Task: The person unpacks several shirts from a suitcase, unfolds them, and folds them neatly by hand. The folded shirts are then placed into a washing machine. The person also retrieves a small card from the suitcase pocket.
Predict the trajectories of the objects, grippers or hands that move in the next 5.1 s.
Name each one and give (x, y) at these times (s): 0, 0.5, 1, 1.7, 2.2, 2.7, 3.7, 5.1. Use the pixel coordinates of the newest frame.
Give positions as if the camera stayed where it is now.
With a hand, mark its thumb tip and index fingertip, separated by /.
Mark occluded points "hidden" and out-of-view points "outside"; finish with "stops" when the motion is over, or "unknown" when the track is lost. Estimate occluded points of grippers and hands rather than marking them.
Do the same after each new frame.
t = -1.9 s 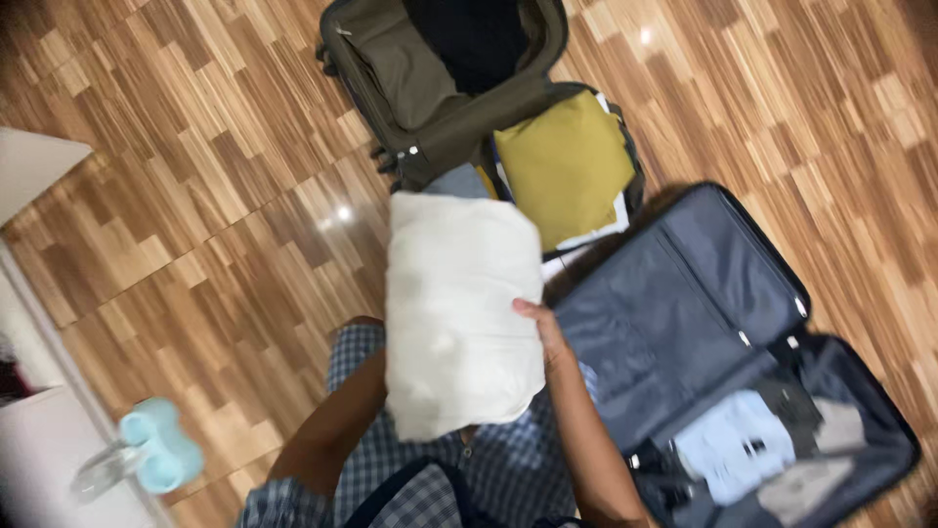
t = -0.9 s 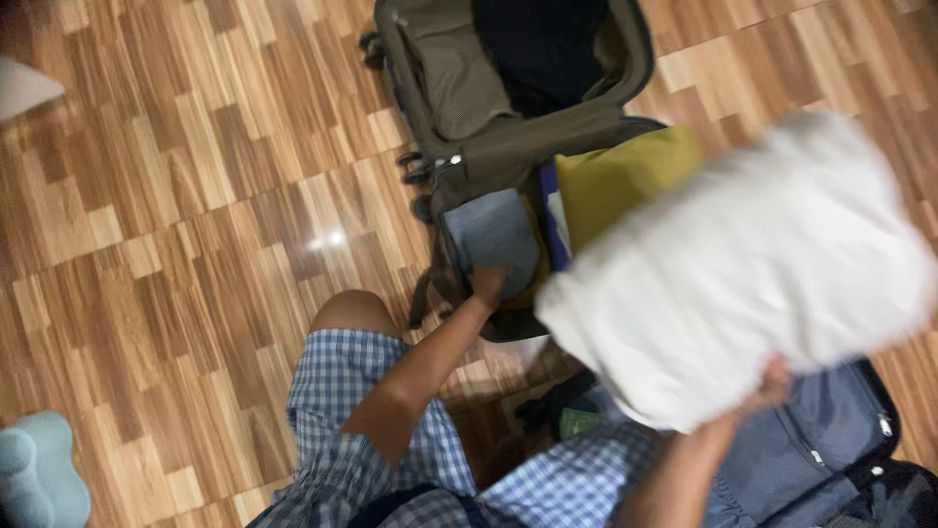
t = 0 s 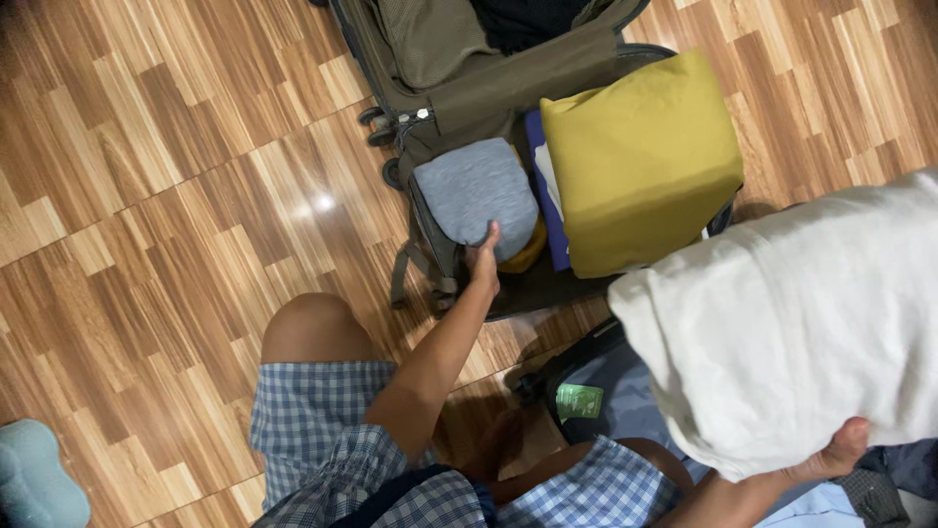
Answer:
folded white garment: (791, 326) (771, 314) (743, 280) (478, 239) (495, 265) (474, 237) stops
folded gray and mustard clothes: (481, 198) (485, 207) (437, 155) (239, 101) (401, 141) (477, 203) (416, 108) outside
left hand: (492, 226)/(470, 231) (502, 220)/(491, 221) (413, 163)/(444, 155) (221, 160)/(268, 129) (363, 198)/(392, 177) (462, 248)/(476, 231) (411, 125)/(415, 109) outside
right hand: (840, 429)/(839, 349) (823, 426)/(826, 343) (784, 381)/(796, 318) (506, 213)/(512, 178) (453, 274)/(471, 235) (537, 292)/(511, 274) (529, 310)/(543, 272) (501, 415)/(517, 358)

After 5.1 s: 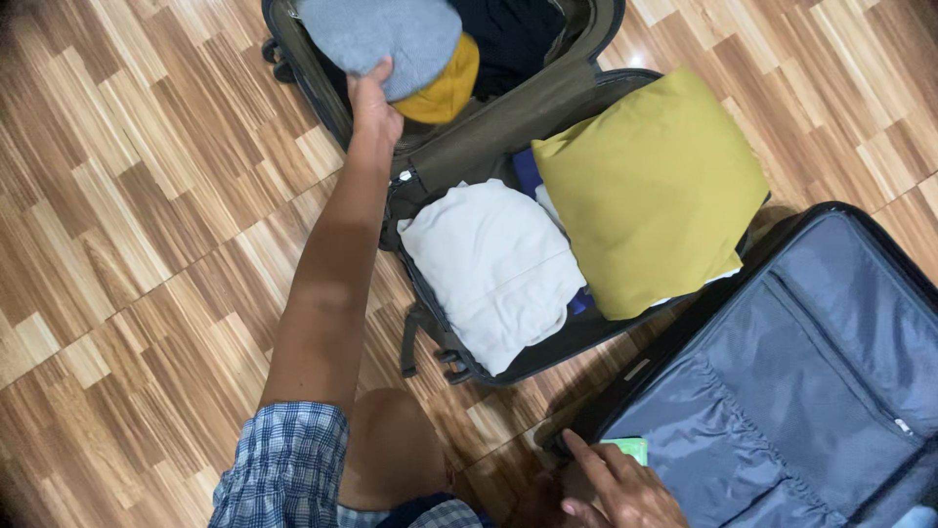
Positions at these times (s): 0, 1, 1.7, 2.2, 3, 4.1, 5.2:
folded gray and mustard clothes: (393, 44) (450, 103) stops
dark gray checked shirt: (930, 527) (930, 527) (930, 527) (930, 527) (930, 527) (930, 527) outside
left hand: (387, 65)/(367, 53) outside unknown
right hand: (567, 502)/(571, 428) outside/(526, 495) outside outside outside outside outside

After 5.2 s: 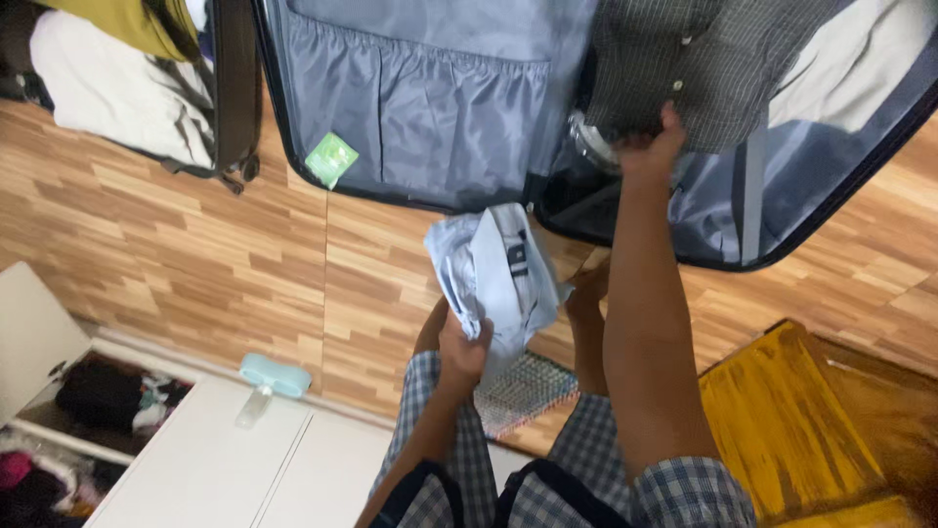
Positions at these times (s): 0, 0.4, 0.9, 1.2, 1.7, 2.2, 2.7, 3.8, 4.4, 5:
light blue collared shirt: (495, 279) (503, 296) (510, 323) (441, 380) (288, 426) outside hidden hidden hidden hidden
dark gray checked shirt: (689, 66) (705, 55) outside (930, 40) hidden hidden hidden hidden hidden hidden
left hand: (484, 328)/(474, 305) (496, 329)/(477, 293) (492, 361)/(485, 324) (397, 453)/(393, 404) outside/(154, 522) unknown
right hand: (663, 116)/(653, 118) (739, 110)/(717, 104) outside outside (492, 317)/(500, 257) unknown

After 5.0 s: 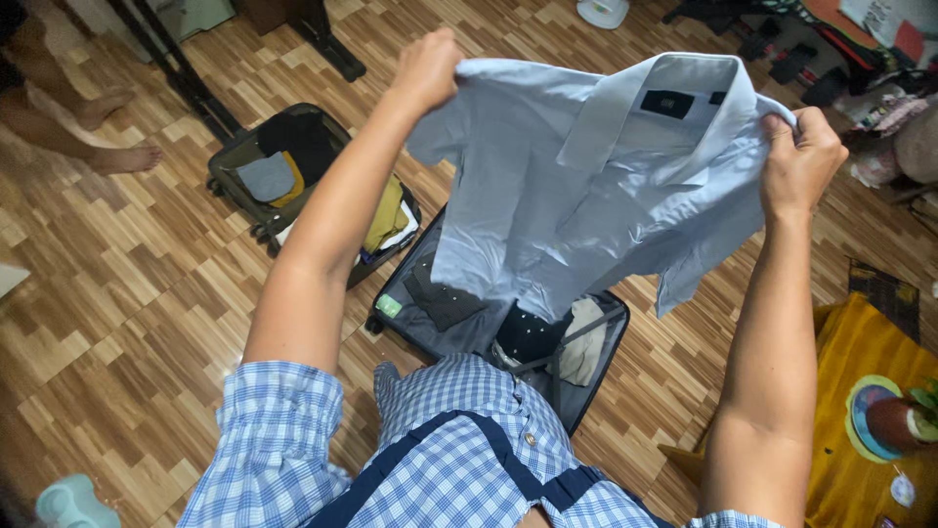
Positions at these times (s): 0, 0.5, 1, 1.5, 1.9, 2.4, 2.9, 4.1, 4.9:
light blue collared shirt: (594, 183) (588, 177) (551, 210) (526, 226) (503, 236) (495, 273) (554, 315) (502, 301) (517, 301)
left hand: (450, 75)/(455, 69) (458, 51)/(447, 55) (444, 91)/(437, 87) (416, 107)/(409, 114) (396, 123)/(391, 127) (488, 223)/(489, 213) (517, 255)/(535, 262) (514, 243)/(539, 266) (504, 265)/(489, 256)
right hand: (775, 128)/(778, 133) (767, 160)/(775, 166) (714, 195)/(723, 203) (681, 211)/(677, 215) (659, 223)/(650, 223) (590, 243)/(573, 234) (624, 262)/(612, 256) (546, 274)/(526, 275) (561, 283)/(561, 277)

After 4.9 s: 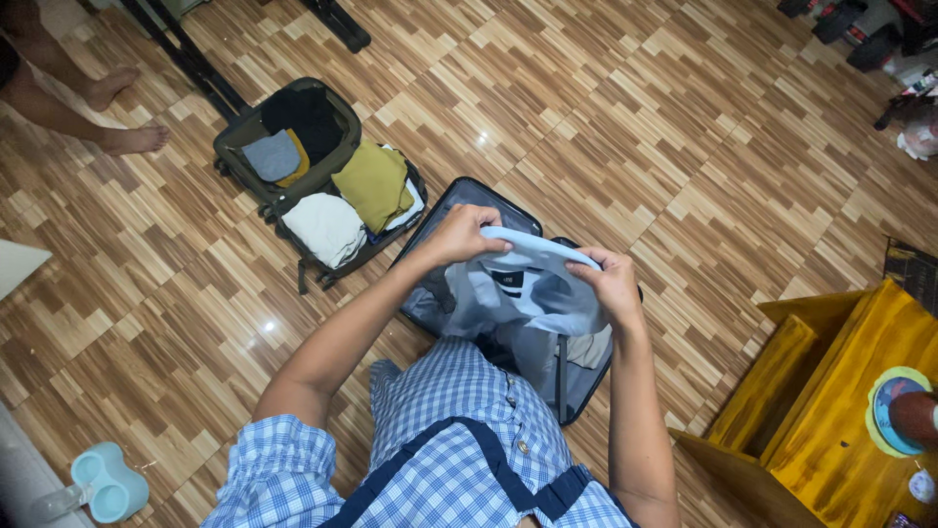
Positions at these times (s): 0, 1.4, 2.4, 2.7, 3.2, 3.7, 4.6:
light blue collared shirt: (520, 286) (535, 284) (523, 233) (513, 234) (575, 236) (570, 245) (587, 201)
left hand: (506, 248)/(492, 238) (521, 223)/(509, 213) (510, 175)/(504, 166) (530, 174)/(535, 157) (575, 226)/(586, 218) (586, 174)/(599, 205) (580, 97)/(583, 94)
right hand: (566, 268)/(566, 260) (595, 249)/(591, 242) (577, 204)/(591, 197) (605, 187)/(605, 180) (700, 202)/(700, 176) (604, 234)/(590, 214) (702, 232)/(709, 220)

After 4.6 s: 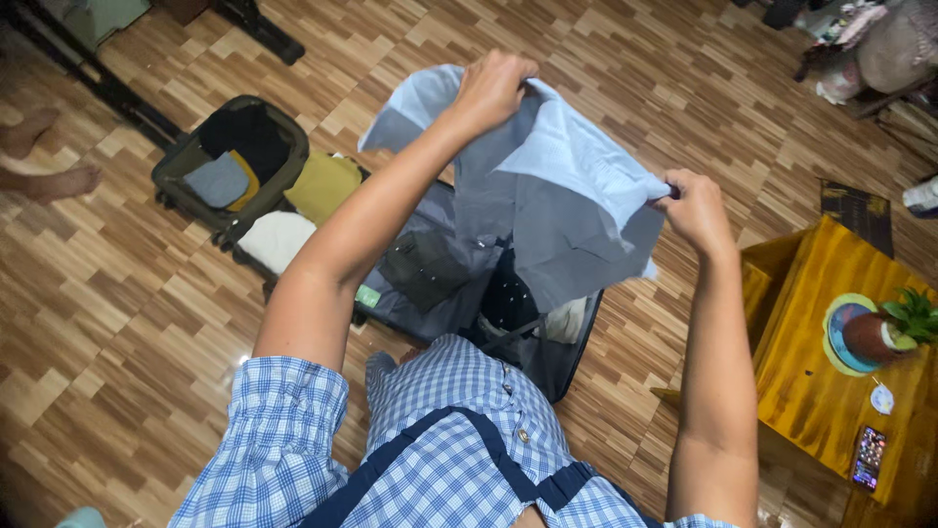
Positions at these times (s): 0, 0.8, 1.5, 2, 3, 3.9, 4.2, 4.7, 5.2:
light blue collared shirt: (542, 183) (545, 229) (543, 170) (528, 163) (470, 228) (388, 249) (354, 296) (331, 310) (319, 325)
left hand: (521, 81)/(523, 78) (507, 117)/(505, 114) (509, 47)/(504, 45) (490, 44)/(484, 43) (377, 180)/(372, 174) (299, 218)/(306, 228) (270, 247)/(304, 261) (270, 325)/(289, 321) (258, 334)/(284, 329)
right hand: (655, 198)/(660, 186) (669, 207)/(664, 197) (682, 156)/(681, 142) (672, 148)/(671, 136) (584, 172)/(583, 167) (494, 202)/(482, 201) (441, 234)/(430, 239) (416, 281)/(405, 270) (385, 296)/(376, 271)

